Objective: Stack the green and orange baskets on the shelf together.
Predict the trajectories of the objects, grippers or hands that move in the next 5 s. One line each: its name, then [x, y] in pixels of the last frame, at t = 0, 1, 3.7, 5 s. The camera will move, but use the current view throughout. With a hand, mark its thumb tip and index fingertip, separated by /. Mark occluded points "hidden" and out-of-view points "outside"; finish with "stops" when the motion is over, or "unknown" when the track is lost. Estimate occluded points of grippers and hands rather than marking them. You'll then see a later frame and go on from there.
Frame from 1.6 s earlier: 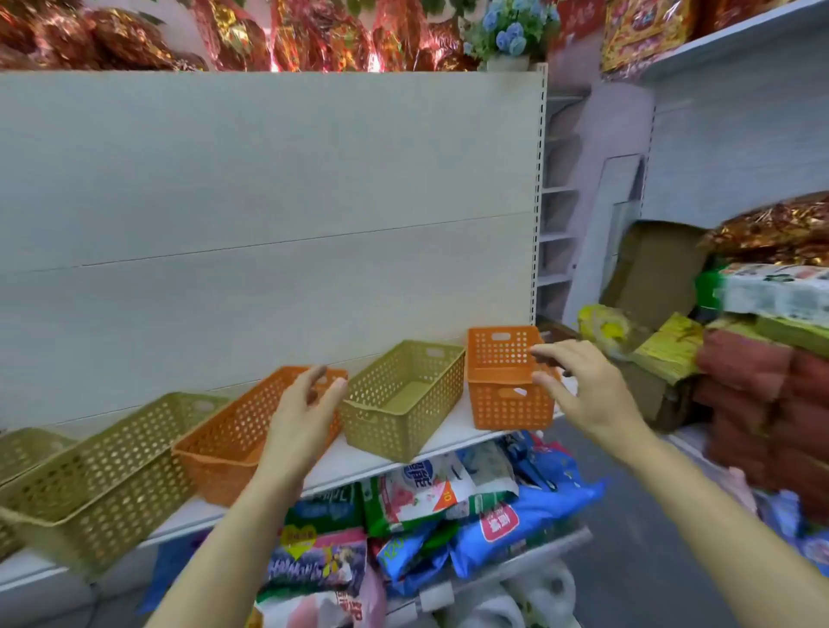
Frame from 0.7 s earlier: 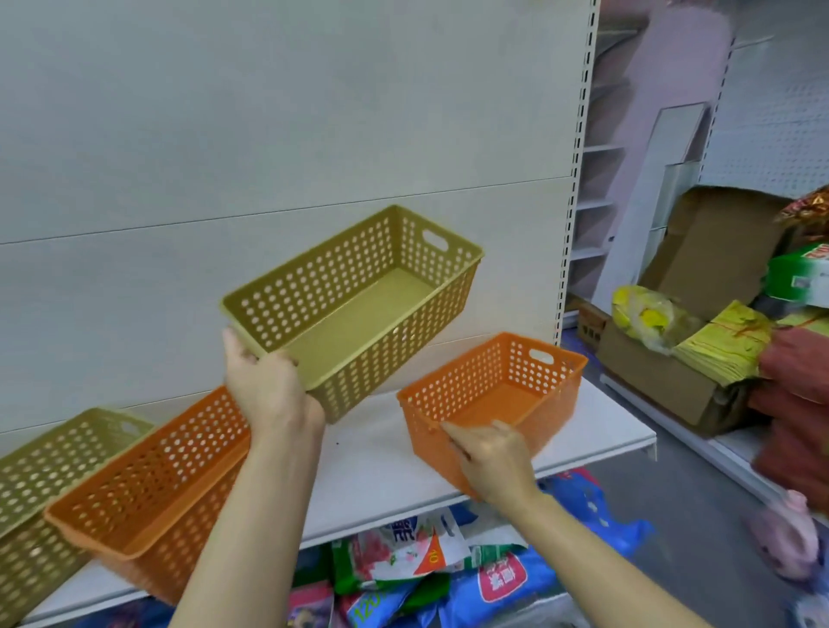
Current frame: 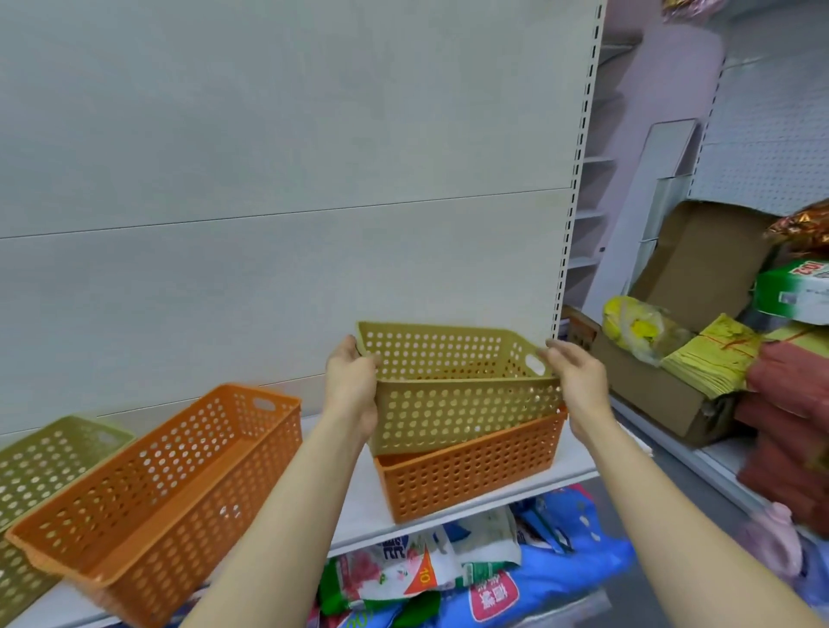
green perforated basket: [460, 386] [451, 390] [456, 414] [456, 414]
orange perforated basket: [162, 499] [162, 499] [42, 213] [451, 368]
green perforated basket: [45, 486] [45, 486] [353, 333] [454, 404]
left hand: [377, 367]/[384, 345] [354, 402]/[330, 391] outside [404, 381]/[372, 371]
right hand: [551, 346]/[552, 338] [538, 380]/[537, 377] [474, 321]/[476, 300] [542, 360]/[543, 346]

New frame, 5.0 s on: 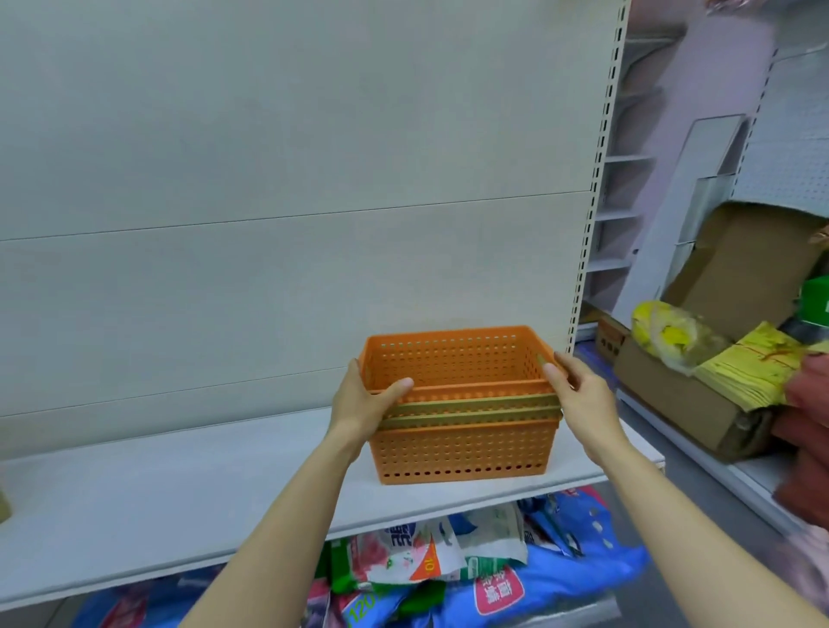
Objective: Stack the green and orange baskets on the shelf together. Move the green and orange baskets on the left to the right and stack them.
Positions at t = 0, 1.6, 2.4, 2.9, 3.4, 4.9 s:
orange perforated basket: [460, 366] hidden hidden hidden [464, 385] [464, 385]
green perforated basket: hidden outside outside outside hidden [454, 332]
green perforated basket: hidden outside outside outside hidden [287, 195]
left hand: [412, 377]/[384, 366] outside outside outside unknown
right hand: [548, 363]/[552, 349] outside outside outside unknown

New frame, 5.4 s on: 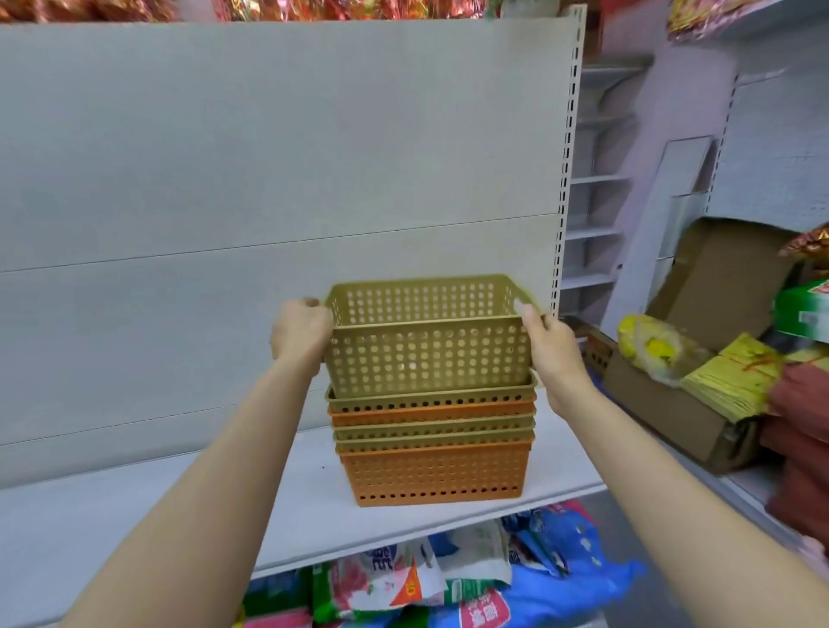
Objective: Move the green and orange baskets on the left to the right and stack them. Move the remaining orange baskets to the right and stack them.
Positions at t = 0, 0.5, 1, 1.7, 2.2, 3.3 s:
green perforated basket: [429, 337] [429, 359] [423, 383] stops
left hand: [320, 305]/[322, 299] [362, 363]/[338, 360] [123, 447]/[99, 409] outside outside unknown
right hand: [526, 303]/[511, 320] [526, 352]/[526, 341] [237, 430]/[258, 389] outside outside outside

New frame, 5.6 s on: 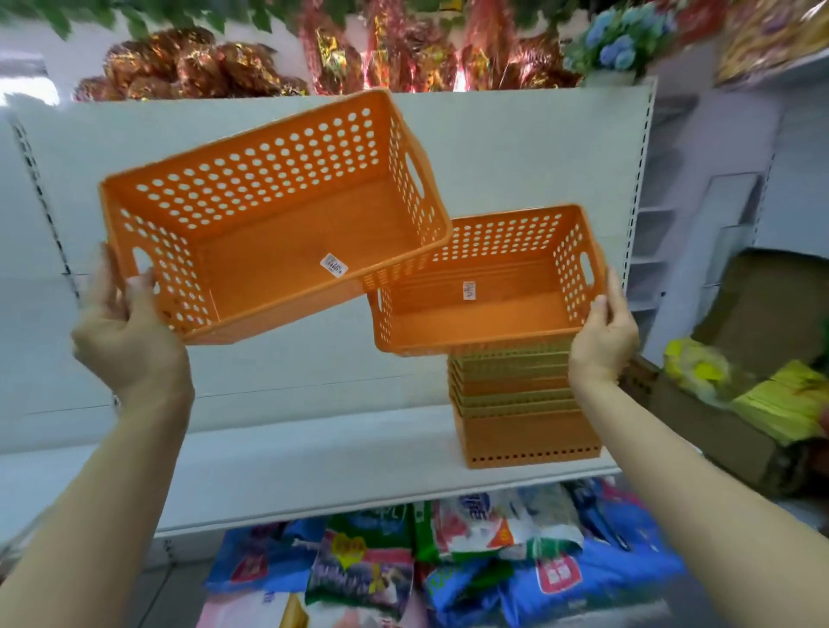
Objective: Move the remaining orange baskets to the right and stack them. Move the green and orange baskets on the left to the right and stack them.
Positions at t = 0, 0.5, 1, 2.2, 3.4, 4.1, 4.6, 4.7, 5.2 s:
orange perforated basket: [275, 220] [465, 212] [538, 256] [533, 329] stops
orange perforated basket: [490, 281] [553, 300] [530, 347] stops
left hand: [134, 268]/[102, 253] [356, 227]/[329, 207] [444, 253]/[437, 238] [423, 352]/[389, 331] outside outside outside outside outside
right hand: [610, 295]/[619, 267] [649, 280]/[636, 270] [644, 283]/[621, 300] [519, 337]/[531, 312] outside outside outside outside outside

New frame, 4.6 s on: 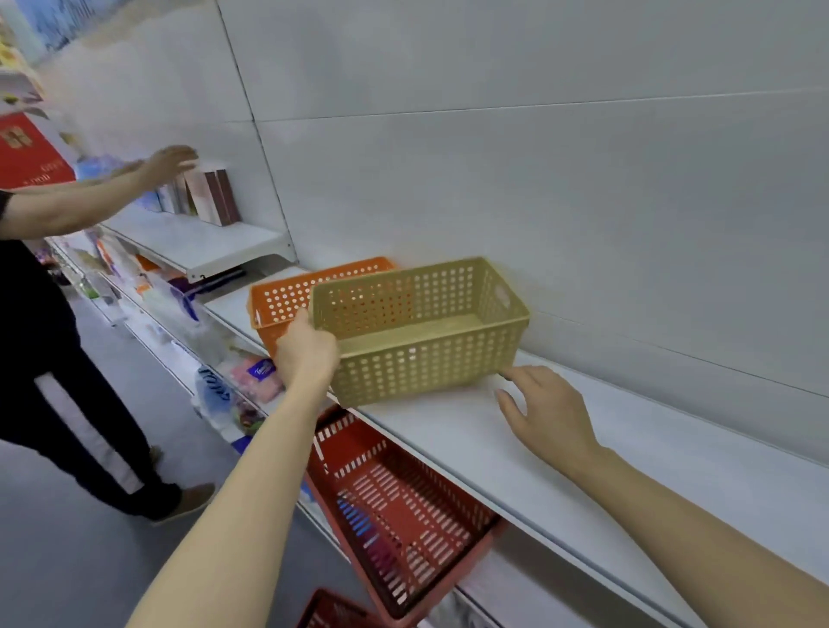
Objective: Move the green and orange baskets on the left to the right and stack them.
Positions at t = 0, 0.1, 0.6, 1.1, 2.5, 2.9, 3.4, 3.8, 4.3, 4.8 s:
green perforated basket: [417, 329] [400, 287] [219, 242] [227, 242] hidden hidden hidden hidden hidden hidden
orange perforated basket: [288, 300] [288, 300] [336, 322] [351, 325] hidden hidden hidden hidden hidden hidden
left hand: [312, 331]/[321, 316] [282, 300]/[292, 290] [89, 271]/[78, 250] [96, 285]/[41, 251] unknown
right hand: [503, 390]/[504, 378] [484, 379]/[486, 367] [388, 276]/[401, 253] [430, 295]/[426, 271] unknown

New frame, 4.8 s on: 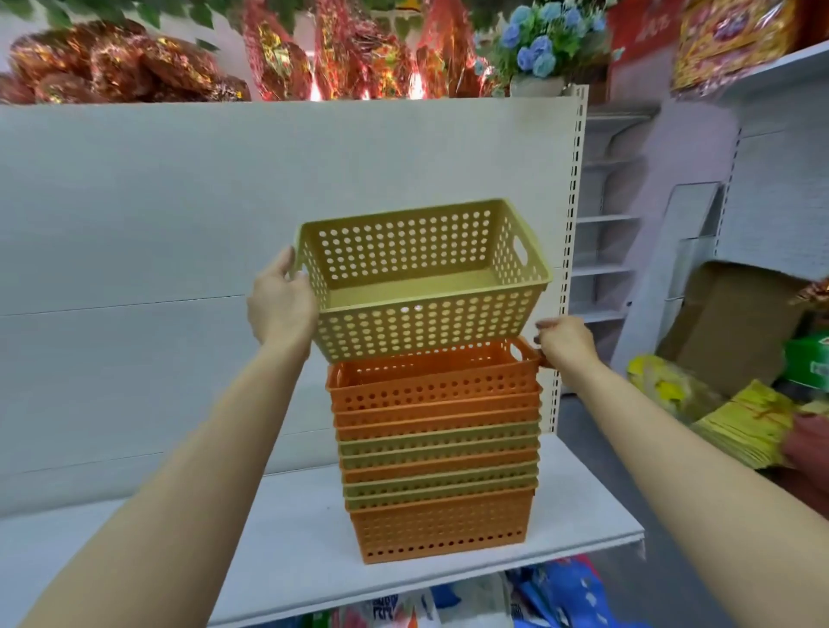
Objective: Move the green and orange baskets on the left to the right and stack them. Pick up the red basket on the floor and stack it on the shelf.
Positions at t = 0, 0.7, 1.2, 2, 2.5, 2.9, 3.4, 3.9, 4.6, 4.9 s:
green perforated basket: [421, 281] [432, 356] [404, 355] [404, 355] hidden hidden hidden hidden hidden hidden
orange perforated basket: [434, 379] [413, 394] [413, 394] [413, 394] hidden hidden hidden hidden hidden hidden
left hand: [300, 271]/[290, 244] [384, 367]/[351, 357] [356, 407]/[309, 354] outside unknown
right hand: [545, 328]/[531, 327] [520, 332]/[525, 332] [477, 362]/[491, 336] outside outside outside unknown

